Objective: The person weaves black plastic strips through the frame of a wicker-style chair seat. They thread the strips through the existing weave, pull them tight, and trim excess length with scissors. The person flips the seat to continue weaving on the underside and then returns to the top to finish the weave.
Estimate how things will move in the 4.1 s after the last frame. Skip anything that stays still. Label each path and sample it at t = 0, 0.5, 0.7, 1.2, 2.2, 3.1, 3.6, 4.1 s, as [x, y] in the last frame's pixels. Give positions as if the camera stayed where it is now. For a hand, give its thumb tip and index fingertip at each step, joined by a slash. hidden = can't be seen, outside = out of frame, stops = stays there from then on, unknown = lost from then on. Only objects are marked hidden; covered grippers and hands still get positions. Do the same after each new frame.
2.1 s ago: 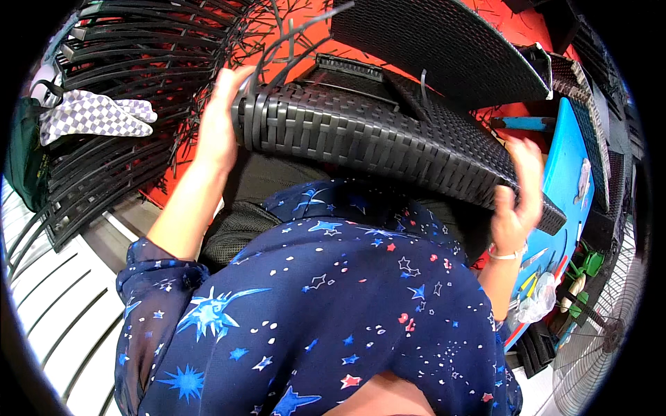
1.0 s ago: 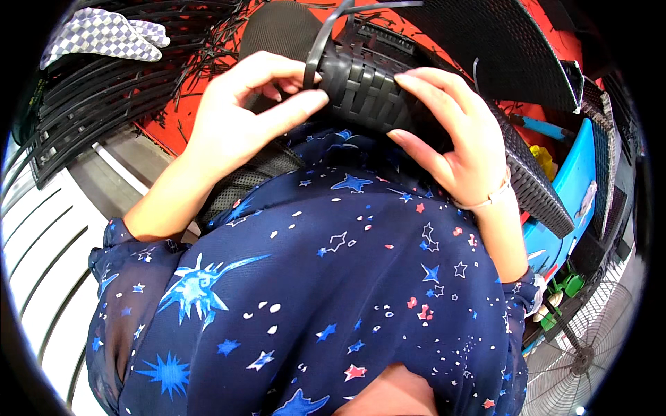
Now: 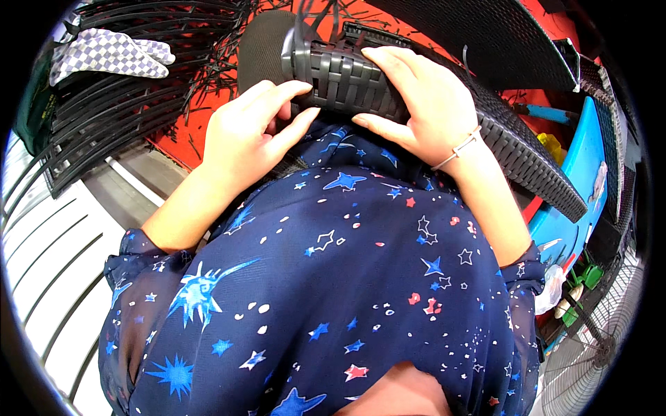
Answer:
black woven wicker chair seat: [401, 99] [407, 96] [481, 117] [466, 108] [456, 115] [464, 114] stops
black plastic weaving strip: [301, 57] [308, 53] [315, 71] [387, 71] [319, 121] [259, 49] [329, 65] [335, 66]
left hand: [304, 113]/[307, 84] [317, 105]/[312, 87] [319, 122]/[311, 112] [343, 134]/[342, 127] [308, 83]/[325, 100] [332, 110]/[338, 103] [340, 52]/[330, 84] [342, 47]/[311, 79]
right hand: [363, 113]/[373, 50] [365, 114]/[376, 51] [365, 116]/[376, 51] [356, 130]/[365, 46] [353, 113]/[361, 50] [348, 119]/[355, 59] [342, 121]/[355, 63] [337, 115]/[349, 66]

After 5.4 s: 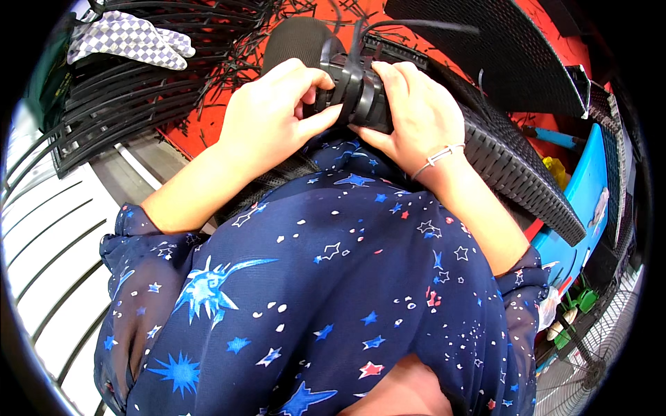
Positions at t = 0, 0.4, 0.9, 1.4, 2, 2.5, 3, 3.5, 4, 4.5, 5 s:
black woven wicker chair seat: [468, 135] [474, 133] [480, 133] [483, 136] [468, 131] [473, 127] [475, 136] [472, 134] [473, 132] [478, 131] [481, 133]
black plastic weaving strip: [343, 88] [335, 77] [385, 48] [412, 76] [313, 77] [333, 79] [318, 27] [390, 71] [339, 81] [348, 71] [386, 39]
left hand: [326, 109]/[328, 89] [325, 121]/[326, 107] [320, 50]/[312, 76] [322, 50]/[295, 83] [303, 77]/[318, 73] [331, 98]/[321, 85] [296, 54]/[303, 81] [299, 56]/[288, 92] [322, 118]/[326, 103] [338, 117]/[336, 104] [319, 47]/[317, 74]
right hand: [364, 122]/[382, 69] [364, 126]/[378, 73] [361, 124]/[379, 78] [354, 125]/[373, 81] [366, 124]/[383, 70] [367, 123]/[381, 65] [365, 124]/[383, 75] [358, 126]/[374, 71] [361, 122]/[376, 64] [360, 126]/[375, 75] [356, 124]/[374, 77]

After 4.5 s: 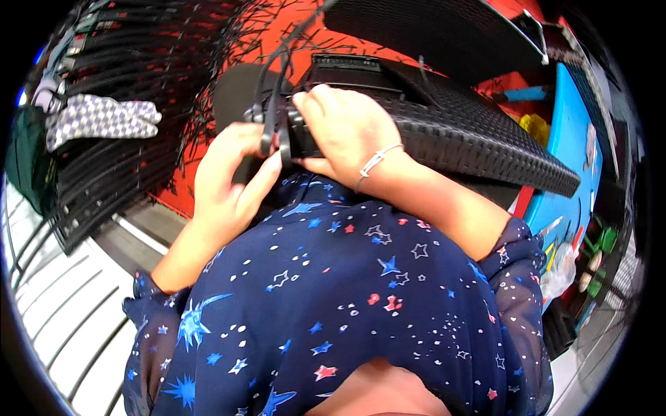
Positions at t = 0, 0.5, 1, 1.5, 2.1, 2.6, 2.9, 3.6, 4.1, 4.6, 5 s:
black woven wicker chair seat: [421, 123] [428, 122] [422, 123] [391, 116] [381, 136] [365, 147] [384, 144] [437, 141] [422, 149] [387, 105] [346, 97]
black plastic weaving strip: [273, 114] [299, 70] [340, 97] [277, 107] [282, 132] [297, 170] [300, 168] hidden hidden hidden hidden
left hand: [277, 159]/[270, 148] [242, 101]/[247, 127] [256, 105]/[247, 147] [251, 86]/[296, 92] [257, 90]/[276, 86] [283, 144]/[293, 136] [287, 137]/[299, 121] [344, 87]/[344, 94] [306, 113]/[291, 105] [296, 105]/[284, 98] [258, 101]/[248, 96]
right hand: [308, 157]/[304, 106] [304, 156]/[305, 108] [306, 153]/[302, 113] [376, 147]/[370, 102] [407, 182]/[398, 123] [401, 147]/[385, 128] [407, 104]/[396, 85] [541, 129]/[548, 134] [560, 146]/[569, 154] [522, 118]/[528, 126] [493, 92]/[502, 109]

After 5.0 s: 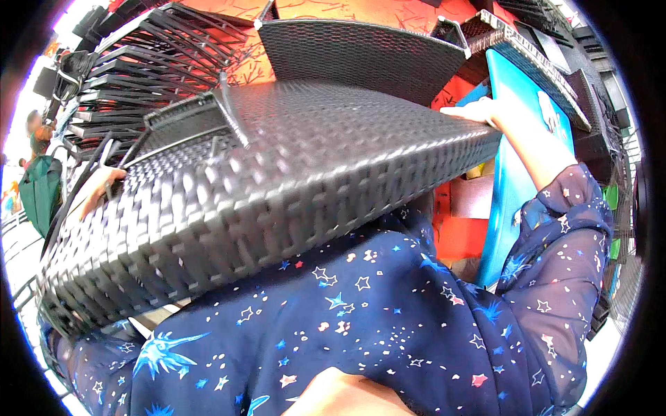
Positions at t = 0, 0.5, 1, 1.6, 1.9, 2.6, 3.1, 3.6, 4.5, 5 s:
black woven wicker chair seat: [281, 177] [237, 164] [244, 137] [366, 149] [361, 169] [296, 164] [315, 141] [325, 145] [300, 148] [287, 156]
black plastic weaving strip: hidden hidden hidden hidden hidden hidden [253, 173] [265, 170] [284, 147] [238, 145]
left hand: [213, 200]/[207, 196] [123, 170]/[120, 175] [99, 140]/[96, 152] [249, 117]/[248, 121] [249, 111]/[249, 111] [224, 200]/[219, 174] [250, 193]/[237, 159] [249, 186]/[250, 171] [242, 173]/[253, 168] [236, 179]/[246, 168]
right hand: [409, 116]/[432, 125] [402, 99]/[424, 111] [440, 71]/[453, 94] [514, 147]/[527, 155] unknown

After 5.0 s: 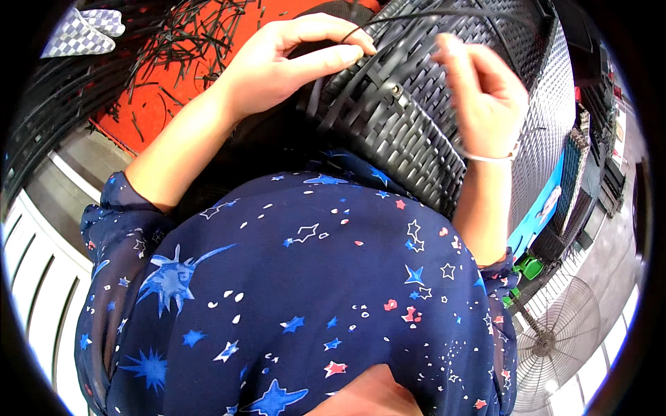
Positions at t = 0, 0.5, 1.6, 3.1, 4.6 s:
black woven wicker chair seat: [442, 99] [463, 90] [474, 121] [468, 152] [469, 116]
black plastic weaving strip: [390, 21] [309, 55] [204, 17] [228, 63] [276, 128]
left hand: [349, 54]/[366, 50] [315, 13]/[318, 4] unknown
right hand: [435, 46]/[438, 54] [378, 56]/[356, 26] [364, 63]/[366, 54] [365, 60]/[366, 49] [343, 82]/[340, 77]

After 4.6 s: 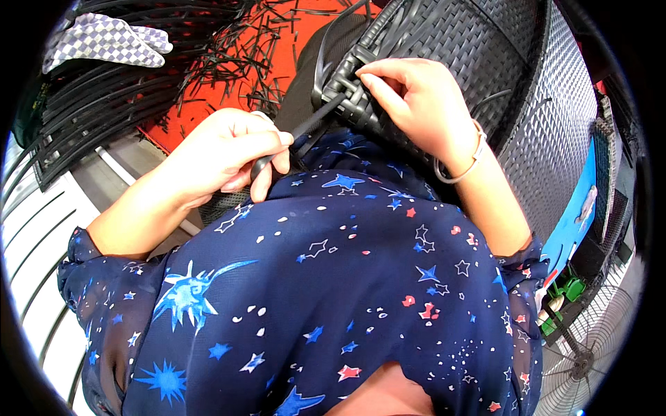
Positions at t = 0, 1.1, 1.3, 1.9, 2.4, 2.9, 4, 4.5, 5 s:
black woven wicker chair seat: [479, 94] [473, 109] [473, 107] [465, 97] [465, 97] [469, 89] [464, 95] [464, 95] [481, 89]
black plastic weaving strip: [312, 120] [340, 115] [341, 113] [368, 76] [444, 33] [438, 29] [255, 68] [301, 124] [327, 111]
left hand: [290, 132]/[280, 169] [315, 135]/[301, 168] [326, 134]/[314, 166] [343, 132]/[334, 160] [342, 123]/[333, 130] [354, 88]/[344, 65] outside [283, 135]/[276, 176] [318, 120]/[312, 154]
right hand: [369, 82]/[368, 80] [380, 91]/[397, 101] [376, 89]/[391, 105] [391, 52]/[396, 58] [496, 0]/[495, 1] outside [468, 25]/[468, 32] [401, 14]/outside [357, 90]/[363, 85]

